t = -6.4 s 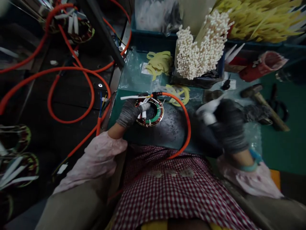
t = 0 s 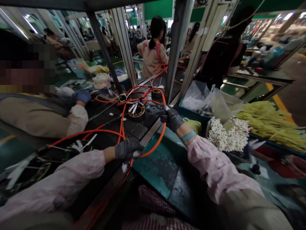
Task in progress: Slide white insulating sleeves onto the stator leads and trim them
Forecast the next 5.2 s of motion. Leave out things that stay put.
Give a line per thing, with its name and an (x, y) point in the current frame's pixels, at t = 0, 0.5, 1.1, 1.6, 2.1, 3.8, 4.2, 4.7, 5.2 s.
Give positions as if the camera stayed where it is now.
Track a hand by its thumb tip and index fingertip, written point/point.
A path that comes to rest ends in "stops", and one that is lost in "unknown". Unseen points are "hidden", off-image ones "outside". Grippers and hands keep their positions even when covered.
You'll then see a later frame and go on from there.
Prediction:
wound stator with orange cable: (136, 111) (144, 122) (171, 162) (180, 167) (182, 165) (189, 160) (189, 167) (178, 163) (171, 169)
curved green circuit board: hidden hidden (176, 173) hidden hidden (216, 177) (218, 188) (170, 166) hidden
right hand: (161, 99)/(163, 106) (171, 175)/(167, 170) (213, 196)/(209, 188) (186, 204)/(193, 190) unknown

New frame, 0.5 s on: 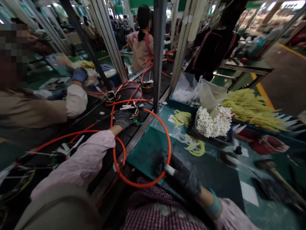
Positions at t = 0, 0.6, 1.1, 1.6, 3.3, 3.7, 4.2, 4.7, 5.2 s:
wound stator with orange cable: (134, 117) (164, 153) (172, 157) (174, 154) (179, 148) (179, 155) (170, 153) (163, 159) (163, 161)
curved green circuit board: hidden (169, 163) hidden hidden (202, 161) (204, 169) (162, 157) hidden hidden
right hand: (163, 163)/(160, 160) (201, 178)/(198, 171) (178, 188)/(184, 175) unknown

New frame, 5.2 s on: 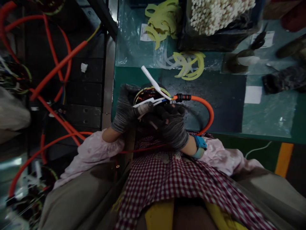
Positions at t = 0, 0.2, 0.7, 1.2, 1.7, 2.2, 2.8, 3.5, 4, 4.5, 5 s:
wound stator with orange cable: (149, 105) (150, 104) (162, 106) (166, 107) (173, 100) (178, 101) (165, 93) (157, 88) stops
white cable tie: hidden hidden hidden hidden hidden hidden hidden hidden (199, 90) (175, 110) (166, 107)
left hand: (151, 104)/(138, 91) (148, 120)/(139, 90) (161, 126)/(152, 92) (162, 123)/(160, 90) (176, 113)/(167, 80) (172, 112)/(178, 80) (163, 104)/(163, 72) (162, 105)/(167, 96) (162, 107)/(164, 101) (164, 109)/(162, 101) (165, 105)/(167, 99)
right hand: (148, 118)/(143, 118) (146, 119)/(141, 117) (167, 110)/(165, 90) (165, 120)/(165, 104) (177, 110)/(174, 101) (179, 114)/(175, 110) (168, 103)/(164, 99) (207, 42)/(214, 33) (242, 51)/(235, 64) (187, 130)/(179, 122) (159, 90)/(159, 92)

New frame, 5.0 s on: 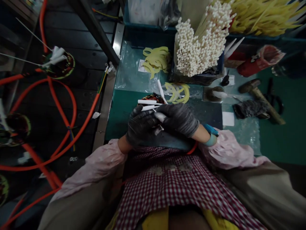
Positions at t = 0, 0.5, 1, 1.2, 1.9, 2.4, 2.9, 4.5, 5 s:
curved green circuit board: hidden hidden hidden hidden (161, 118) (157, 120) (154, 121) (160, 110) (161, 110)
white cable tie: (160, 128) (162, 125) (163, 125) (163, 129) (167, 113) hidden hidden hidden hidden
white cable tie: hidden hidden hidden hidden hidden hidden hidden (169, 126) (162, 128)
left hand: (159, 126)/(161, 120) (159, 127)/(160, 121) (159, 126)/(158, 121) (159, 126)/(159, 120) (158, 126)/(159, 121) (160, 126)/(161, 119) (139, 121)/(148, 118) (155, 125)/(149, 119) (155, 127)/(150, 119)
right hand: (154, 113)/(153, 114) (160, 116)/(158, 115) (163, 116)/(160, 116) (161, 125)/(157, 125) (163, 133)/(156, 132) (148, 118)/(145, 119) (154, 108)/(149, 101) (187, 131)/(183, 139) (169, 142)/(163, 139)

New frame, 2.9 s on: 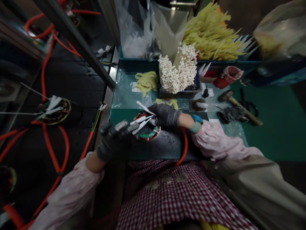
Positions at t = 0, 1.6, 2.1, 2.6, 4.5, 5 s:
small white-handled snips: (201, 105) (201, 105) (201, 105) (201, 105) (201, 105) (169, 133)
curved green circuit board: (150, 134) (154, 123) (155, 123) hidden (153, 124) (153, 124)
white cable tie: hidden (162, 137) (157, 139) (156, 137) hidden hidden
left hand: (136, 135)/(143, 132) (151, 138)/(145, 132) (151, 140)/(146, 133) (151, 138)/(146, 131) (133, 127)/(133, 113) (144, 117)/(143, 110)
right hand: (148, 122)/(143, 116) (178, 140)/(176, 148) (165, 153)/(160, 150) (144, 126)/(149, 125) (187, 110)/(188, 107) (170, 137)/(170, 130)

